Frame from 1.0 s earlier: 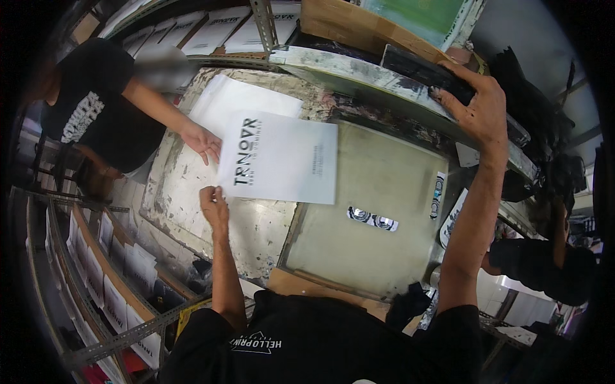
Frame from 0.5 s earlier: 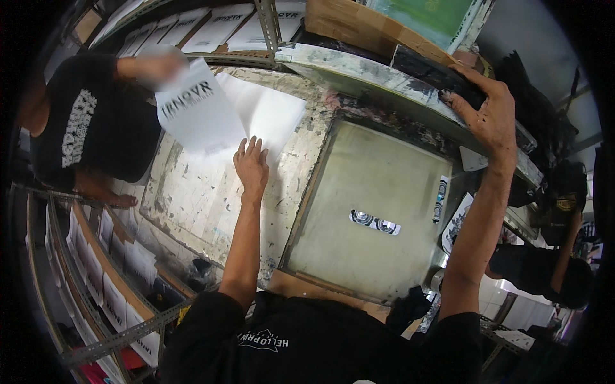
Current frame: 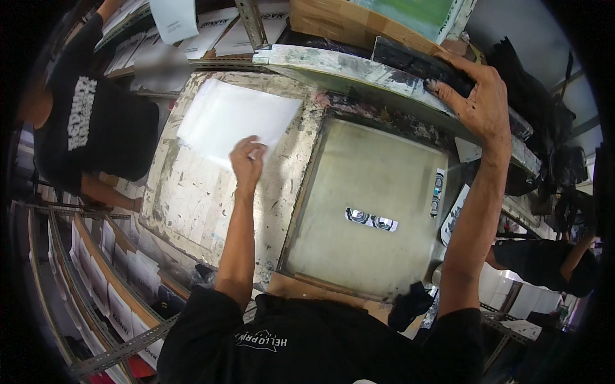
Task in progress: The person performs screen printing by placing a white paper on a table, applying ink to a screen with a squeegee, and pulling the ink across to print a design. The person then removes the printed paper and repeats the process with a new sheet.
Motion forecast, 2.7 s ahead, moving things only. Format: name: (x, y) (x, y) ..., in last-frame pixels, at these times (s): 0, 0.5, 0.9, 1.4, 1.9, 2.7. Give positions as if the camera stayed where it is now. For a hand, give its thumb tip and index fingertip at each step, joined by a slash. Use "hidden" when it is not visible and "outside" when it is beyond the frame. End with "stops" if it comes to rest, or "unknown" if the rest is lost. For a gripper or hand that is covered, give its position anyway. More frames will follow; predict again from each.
blank white sheet: (238, 123) (348, 158) (379, 171) (381, 174) hidden hidden
ink-stained screen printing frame: (389, 84) (402, 88) (403, 87) (404, 93) (368, 167) (364, 170)
black ink-covered squeegee: (425, 67) (417, 65) (419, 65) (418, 72) (390, 193) (394, 125)
left hand: (268, 151)/(267, 147) (368, 191)/(374, 174) (396, 211)/(405, 194) (394, 207)/(401, 184) (293, 212)/(270, 183) (297, 225)/(274, 200)
right hand: (431, 86)/(442, 57) (428, 86)/(440, 56) (426, 86)/(439, 58) (427, 92)/(438, 63) (386, 201)/(388, 178) (386, 131)/(384, 104)

